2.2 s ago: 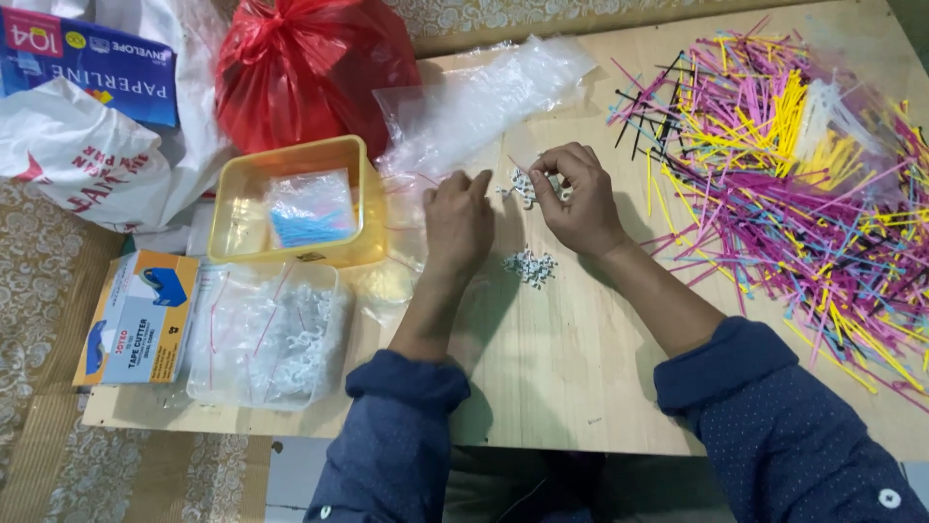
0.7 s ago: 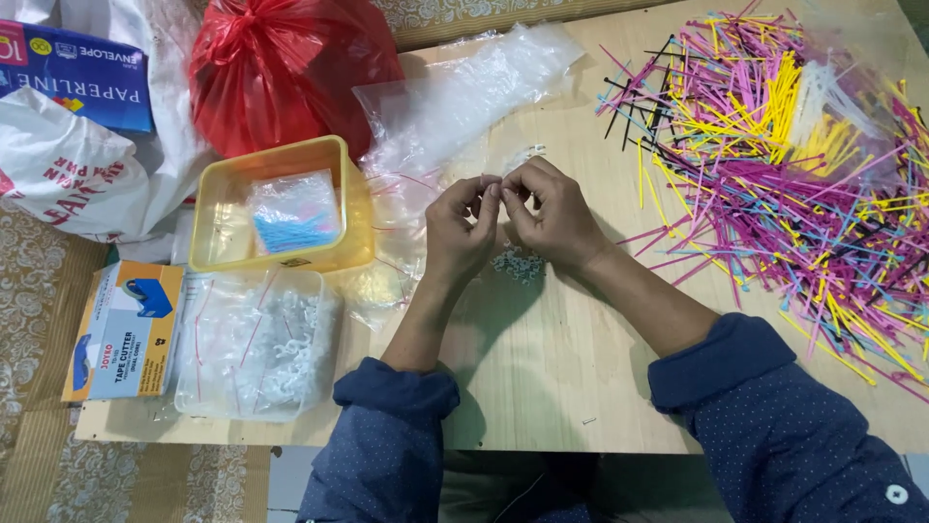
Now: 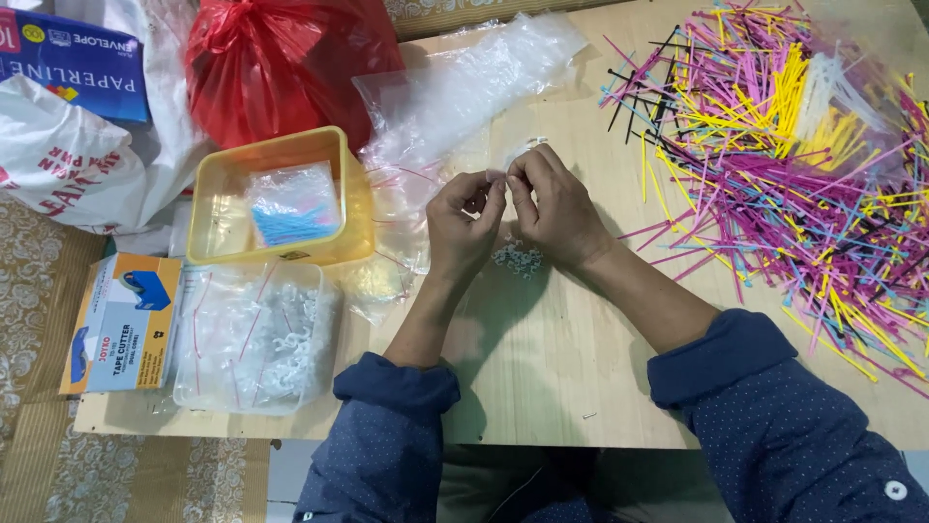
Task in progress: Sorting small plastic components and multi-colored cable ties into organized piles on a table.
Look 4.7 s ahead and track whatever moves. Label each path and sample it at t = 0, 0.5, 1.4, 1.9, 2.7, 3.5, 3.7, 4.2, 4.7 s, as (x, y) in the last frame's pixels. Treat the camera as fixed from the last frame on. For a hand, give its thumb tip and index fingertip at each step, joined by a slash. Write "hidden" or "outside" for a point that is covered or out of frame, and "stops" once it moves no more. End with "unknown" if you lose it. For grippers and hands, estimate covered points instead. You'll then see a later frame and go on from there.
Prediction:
small clear zip bag: (496, 183) (511, 178) (511, 191) (519, 189) (497, 204) (482, 184) (482, 182) (485, 185) (493, 184)
left hand: (502, 181)/(503, 185) (511, 194)/(508, 203) (515, 213)/(510, 225) (530, 215)/(523, 166) (510, 210)/(509, 170) (504, 186)/(489, 152) (504, 187)/(489, 153) (508, 192)/(493, 154) (514, 195)/(501, 156)
right hand: (511, 176)/(514, 184) (528, 162)/(528, 165) (510, 178)/(506, 175) (518, 194)/(515, 173) (508, 208)/(499, 183) (490, 290)/(505, 264) (500, 267)/(506, 260) (530, 281)/(512, 269) (529, 255)/(513, 248)

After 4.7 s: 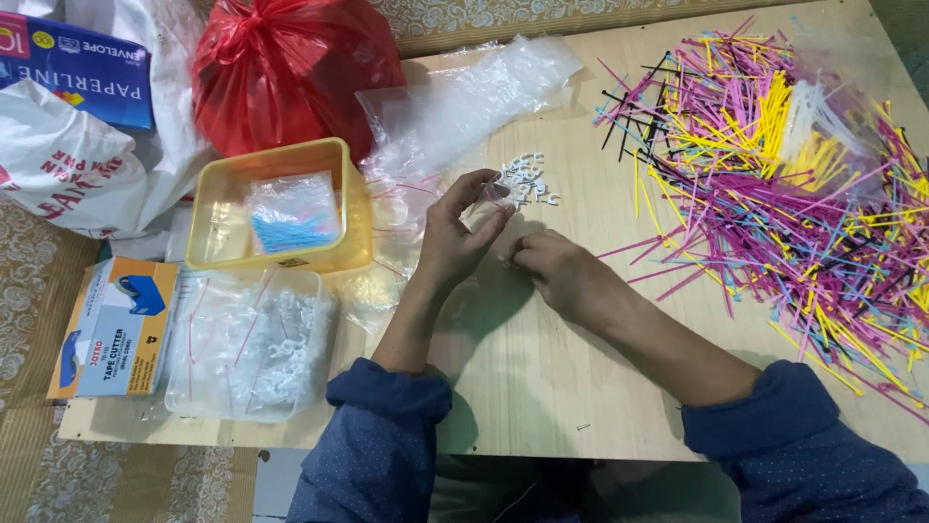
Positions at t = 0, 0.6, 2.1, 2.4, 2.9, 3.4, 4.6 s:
small clear zip bag: (489, 200) (509, 212) (503, 205) (487, 200) (466, 191) (488, 201) (516, 217)
small pile of white plastic clips: (521, 270) (521, 270) (521, 270) (521, 270) (502, 258) hidden (534, 266)
left hand: (509, 210)/(497, 173) (531, 224)/(522, 182) (525, 219)/(510, 184) (511, 196)/(491, 176) (485, 183)/(463, 165) (514, 204)/(490, 174) (539, 231)/(526, 188)
right hand: (523, 269)/(507, 262) (534, 198)/(518, 185) (511, 185)/(507, 190) (537, 230)/(540, 203) (523, 266)/(511, 250) (529, 268)/(520, 275) (547, 194)/(540, 186)

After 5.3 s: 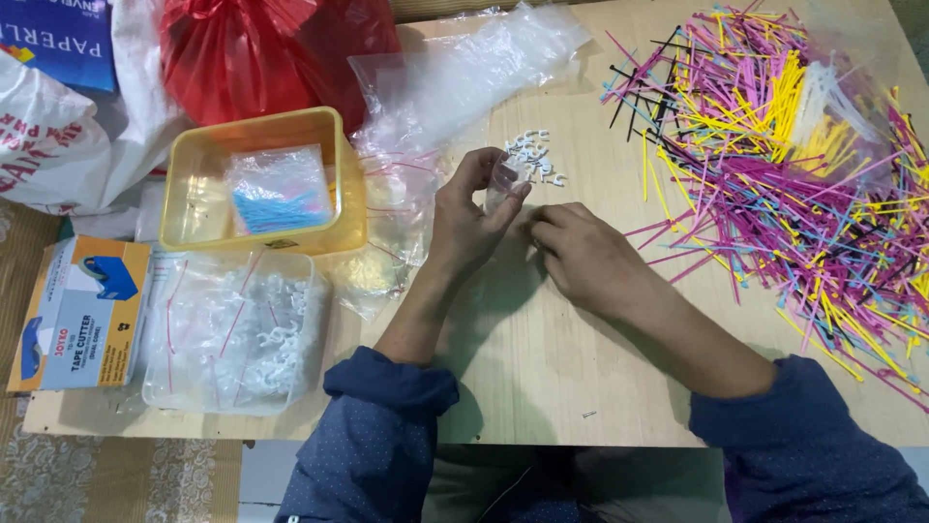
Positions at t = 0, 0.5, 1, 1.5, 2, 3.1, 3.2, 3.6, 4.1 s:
small clear zip bag: (502, 185) (508, 194) (524, 211) (544, 218) (519, 206) (511, 206) (511, 205) (504, 208) (501, 211)
left hand: (527, 189)/(506, 158) (530, 200)/(513, 168) (547, 220)/(533, 181) (563, 235)/(556, 192) (543, 212)/(526, 178) (534, 215)/(518, 183) (532, 215)/(518, 184) stops
right hand: (545, 249)/(529, 241) (555, 261)/(540, 268) (574, 215)/(571, 200) (578, 206)/(569, 195) (554, 274)/(550, 263) (545, 285)/(541, 282) stops

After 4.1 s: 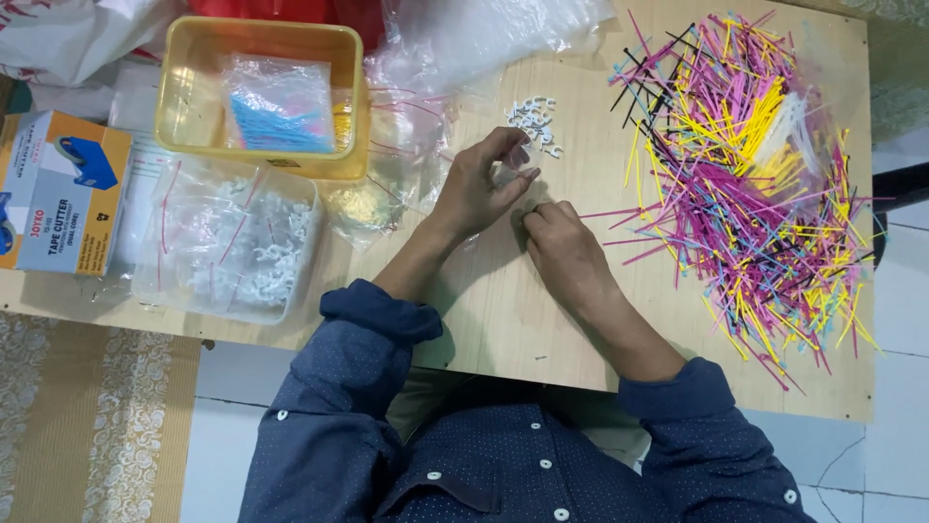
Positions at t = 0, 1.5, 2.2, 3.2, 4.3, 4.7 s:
small clear zip bag: (511, 164) (538, 207) (323, 258) hidden hidden hidden
small pile of white plastic clips: hidden (542, 221) (330, 257) hidden hidden hidden
loose pile of white plastic clips: (534, 123) (534, 123) (534, 123) (534, 123) (542, 131) (540, 147)
left hand: (532, 174)/(526, 142) (540, 175)/(535, 166) (257, 249)/(256, 234) (506, 156)/(503, 135) (533, 164)/(541, 124) (525, 148)/(545, 111)
right hand: (531, 236)/(529, 232) (552, 199)/(547, 187) (327, 260)/(318, 222) (567, 160)/(570, 141) (578, 140)/(566, 132) (576, 133)/(544, 101)

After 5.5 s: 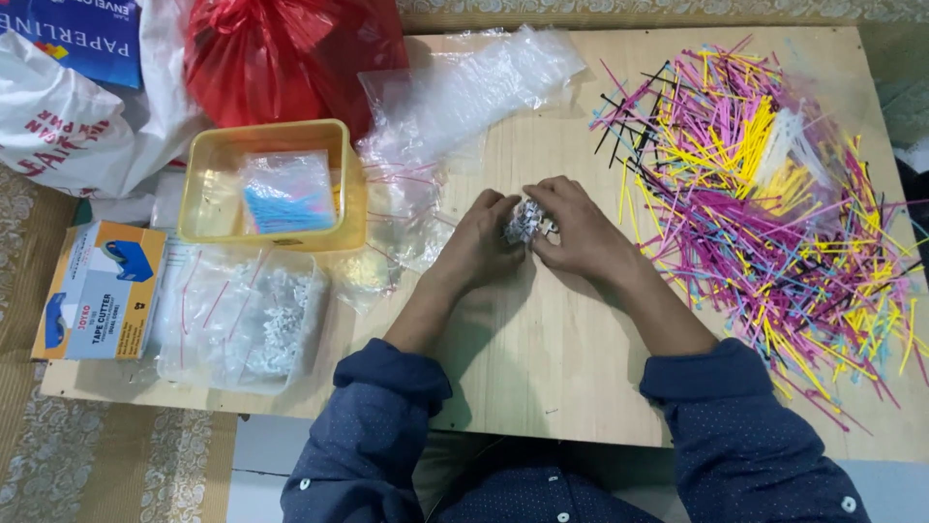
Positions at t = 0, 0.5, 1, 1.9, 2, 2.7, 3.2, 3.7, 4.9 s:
loose pile of white plastic clips: (528, 222) (525, 232) (534, 229) (535, 226) (535, 226) (538, 230) (536, 229) (542, 247) (542, 247)
left hand: (526, 253)/(522, 202) (528, 242)/(526, 221) (534, 251)/(531, 218) (510, 261)/(531, 233) (510, 262)/(529, 233) (507, 274)/(522, 245) (520, 237)/(519, 196) (514, 216)/(515, 189) (539, 205)/(525, 193)
right hand: (538, 238)/(520, 194) (543, 238)/(527, 213) (553, 235)/(535, 207) (549, 242)/(535, 236) (550, 241)/(537, 236) (570, 235)/(561, 230) (554, 228)/(549, 194) (559, 208)/(554, 184) (535, 201)/(532, 196)

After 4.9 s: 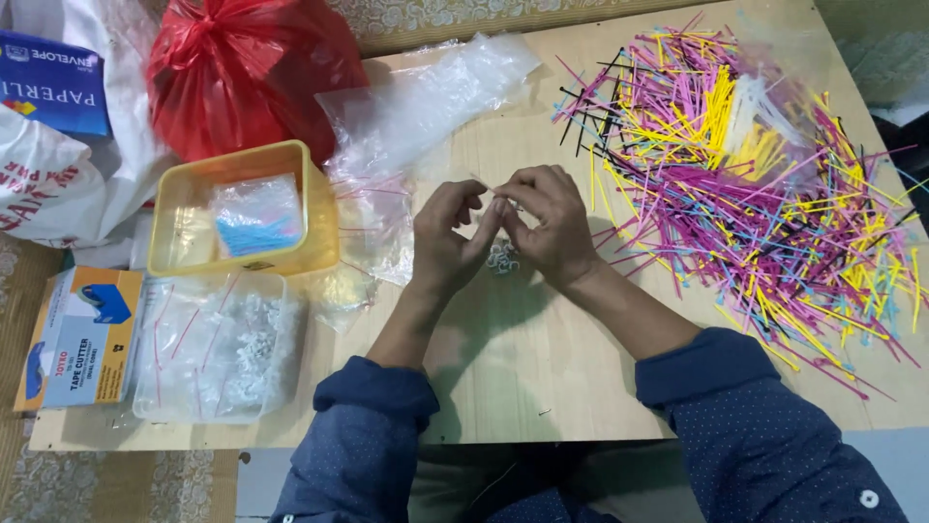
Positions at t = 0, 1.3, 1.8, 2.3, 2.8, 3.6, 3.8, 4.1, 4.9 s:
small clear zip bag: (489, 195) (500, 204) (489, 203) (492, 208) (494, 208) (496, 207) (493, 209) (481, 211) (467, 198)
left hand: (500, 201)/(485, 191) (495, 208)/(487, 218) (484, 205)/(491, 180) (492, 204)/(492, 192) (494, 209)/(493, 185) (512, 226)/(499, 171) (507, 222)/(496, 176) (497, 225)/(489, 179) (485, 200)/(466, 167)
right hand: (499, 199)/(494, 194) (513, 192)/(514, 195) (499, 204)/(502, 208) (495, 216)/(494, 190) (508, 200)/(501, 189) (508, 196)/(506, 182) (513, 184)/(512, 174) (487, 212)/(486, 207) (504, 281)/(497, 279)

